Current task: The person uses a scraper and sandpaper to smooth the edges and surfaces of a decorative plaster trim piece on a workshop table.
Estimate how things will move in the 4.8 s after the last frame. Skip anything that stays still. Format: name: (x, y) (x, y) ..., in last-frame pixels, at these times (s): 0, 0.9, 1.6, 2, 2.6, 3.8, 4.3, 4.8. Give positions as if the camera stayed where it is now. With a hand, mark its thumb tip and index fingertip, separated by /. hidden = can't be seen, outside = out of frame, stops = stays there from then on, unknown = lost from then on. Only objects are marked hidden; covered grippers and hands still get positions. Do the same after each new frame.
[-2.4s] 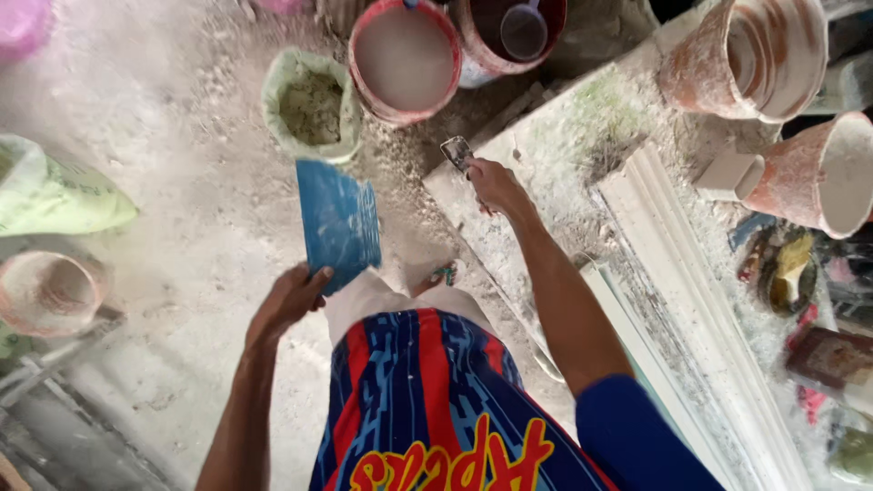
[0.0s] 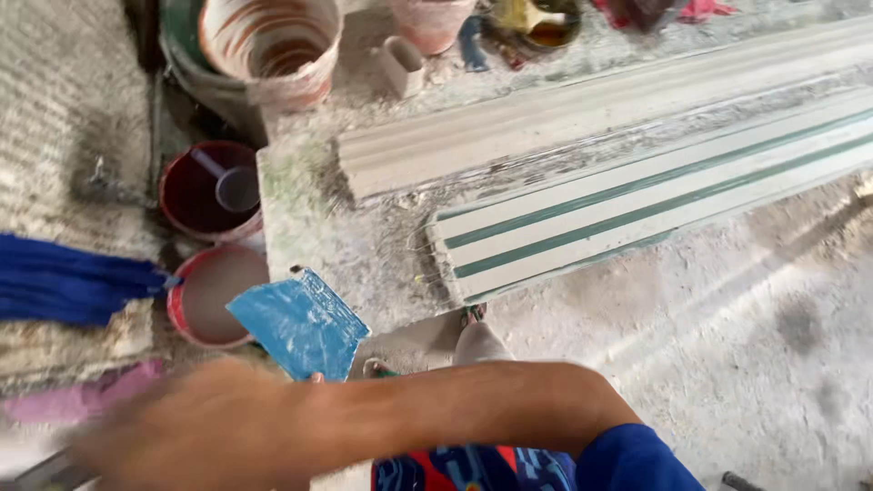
wide blue plastic scraper: (300, 325) (543, 107) outside outside stops
putty knife with black and yellow handle: (55, 475) (611, 96) outside (553, 26) (489, 135) (372, 165) (339, 176) (386, 145)
left hand: (330, 398)/(310, 375) (549, 144)/(546, 175) (505, 231)/(467, 247) (497, 250)/(499, 270) (414, 272)/(402, 280) (327, 224)/(290, 243) stops
right hand: (139, 470)/(163, 484) (590, 115)/(595, 115) outside (563, 39)/(560, 43) (492, 146)/(478, 139) (395, 157)/(369, 154) (362, 165)/(338, 168) (407, 144)/(403, 144)

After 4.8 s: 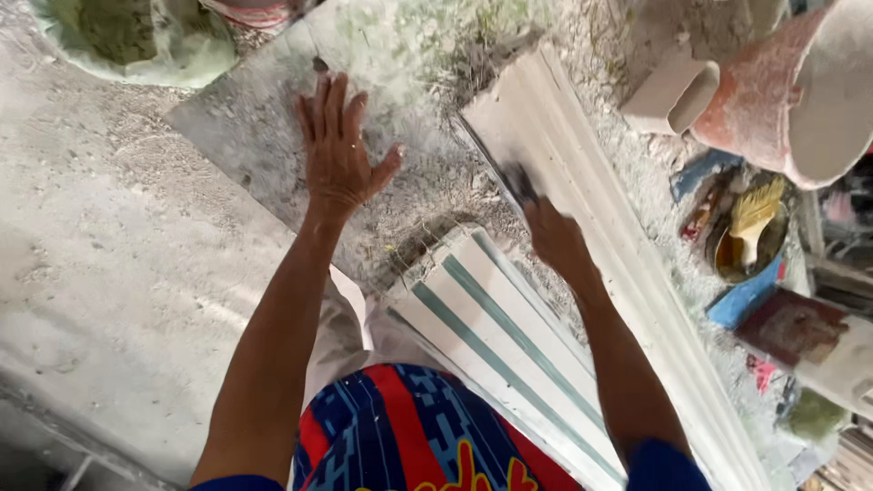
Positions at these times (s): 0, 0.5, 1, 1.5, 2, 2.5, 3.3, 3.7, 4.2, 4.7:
putty knife with black and yellow handle: (525, 191) (537, 229) (536, 220) (485, 151) (478, 142) (478, 237) (484, 178) (511, 243) (509, 196) (524, 284)
left hand: (401, 148)/(368, 98) (404, 156)/(368, 104) (402, 159)/(366, 105) (403, 156)/(365, 105) (400, 162)/(369, 111) (386, 183)/(369, 178) (540, 150)/(565, 124) (545, 156)/(565, 136) (542, 147)/(560, 122) (542, 150)/(560, 126)
right hand: (530, 218)/(529, 214) (530, 251)/(533, 248) (531, 231)/(538, 238) (494, 187)/(496, 196) (476, 168)/(478, 178) (490, 233)/(487, 230) (521, 176)/(505, 184) (537, 251)/(520, 240) (543, 191)/(519, 194) (542, 275)/(525, 274)

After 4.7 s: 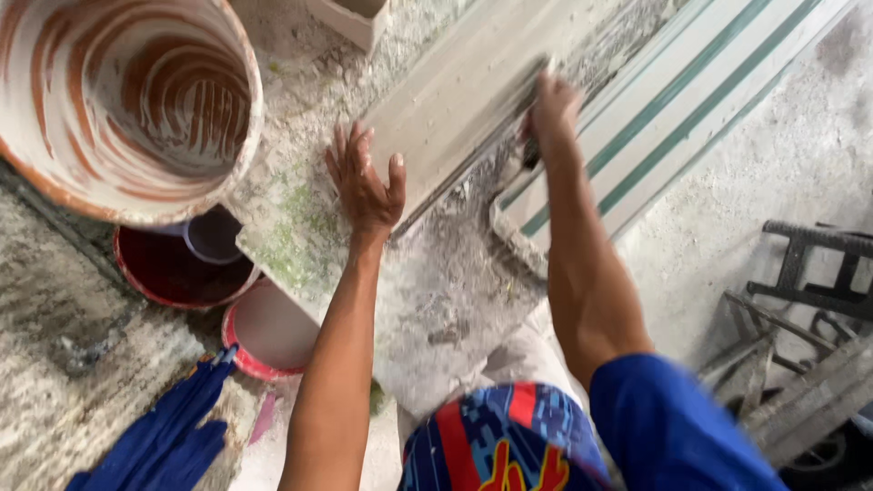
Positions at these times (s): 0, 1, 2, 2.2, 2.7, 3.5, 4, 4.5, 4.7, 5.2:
putty knife with black and yellow handle: (540, 106) (554, 91) (573, 56) outside outside outside (501, 126) (463, 175) (515, 119) (542, 155)
left hand: (398, 160)/(371, 134) (395, 157)/(368, 130) (391, 163)/(348, 137) (391, 155)/(353, 136) (390, 155)/(354, 141) (516, 28)/outside (477, 62)/(450, 30) (421, 151)/(385, 119) (431, 163)/(405, 125) (398, 144)/(374, 116)
right hand: (531, 87)/(530, 102) (538, 59)/(543, 69) (571, 43)/(574, 40) outside outside outside (525, 84)/(523, 88) (494, 133)/(492, 131) (544, 80)/(517, 108) (517, 137)/(508, 141)

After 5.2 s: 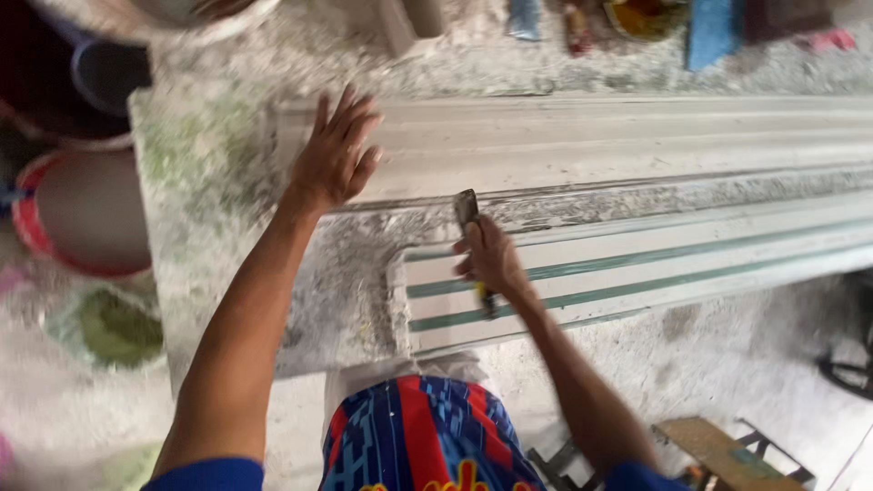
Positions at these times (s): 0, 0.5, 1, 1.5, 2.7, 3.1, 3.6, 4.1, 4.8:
putty knife with black and yellow handle: (475, 245) (381, 216) (663, 183) (350, 198) (653, 184) (730, 170) (797, 230) (666, 196) (718, 183)
left hand: (378, 144)/(377, 106) (200, 331)/(177, 319) (362, 420)/(340, 414) (393, 464)/(382, 462) (496, 391)/(476, 393) (504, 384)/(494, 383) (574, 252)/(571, 238) (595, 119)/(579, 89) (614, 137)/(609, 101)
right hand: (468, 217)/(460, 215) (344, 224)/(313, 195) (670, 191)/(664, 178) (376, 196)/(367, 187) (671, 186)/(649, 168) (744, 180)/(724, 165) (805, 203)/(788, 210) (706, 176)/(687, 177) (747, 165)/(727, 167)

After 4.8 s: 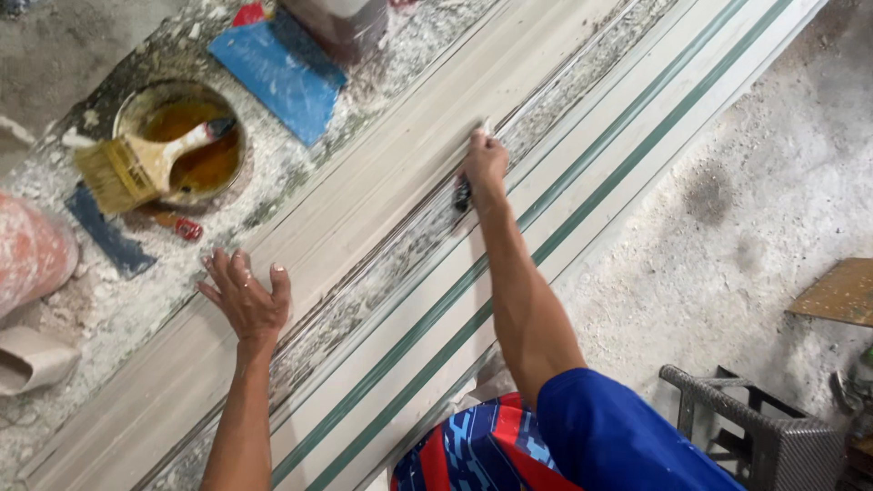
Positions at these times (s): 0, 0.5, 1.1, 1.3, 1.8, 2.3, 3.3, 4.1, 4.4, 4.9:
putty knife with black and yellow handle: (472, 164) (612, 19) (645, 20) (522, 106) outside (606, 18) outside outside outside outside
left hand: (282, 264)/(244, 248) (405, 159)/(375, 134) (411, 153)/(370, 130) (403, 151)/(367, 131) (417, 120)/(387, 112) outside outside outside outside outside
right hand: (474, 132)/(470, 141) (614, 2)/(609, 19) (618, 19)/outside (546, 74)/(543, 80) outside outside/(604, 16) outside outside outside outside

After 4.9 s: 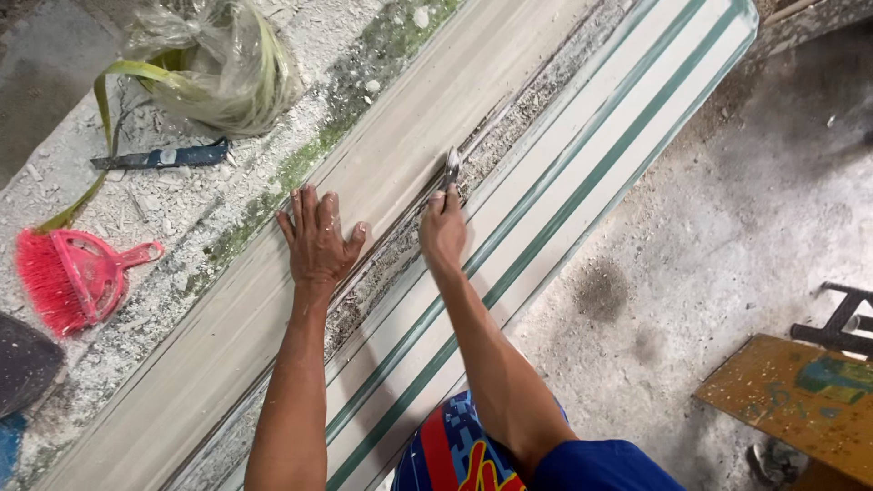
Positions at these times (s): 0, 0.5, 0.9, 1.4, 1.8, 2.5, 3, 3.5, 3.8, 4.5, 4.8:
putty knife with black and yellow handle: (449, 177) (487, 125) (517, 98) (506, 96) (497, 105) (514, 112) (515, 104) (556, 60) (470, 164) (531, 74) (465, 149)
right hand: (432, 190)/(443, 183) (479, 137)/(482, 133) (521, 103)/(518, 109) (505, 114)/(500, 131) (509, 102)/(504, 121) (514, 109)/(510, 126) (520, 107)/(515, 120) (549, 67)/(539, 92) (472, 163)/(472, 166) (536, 57)/(519, 79) (471, 145)/(468, 150)

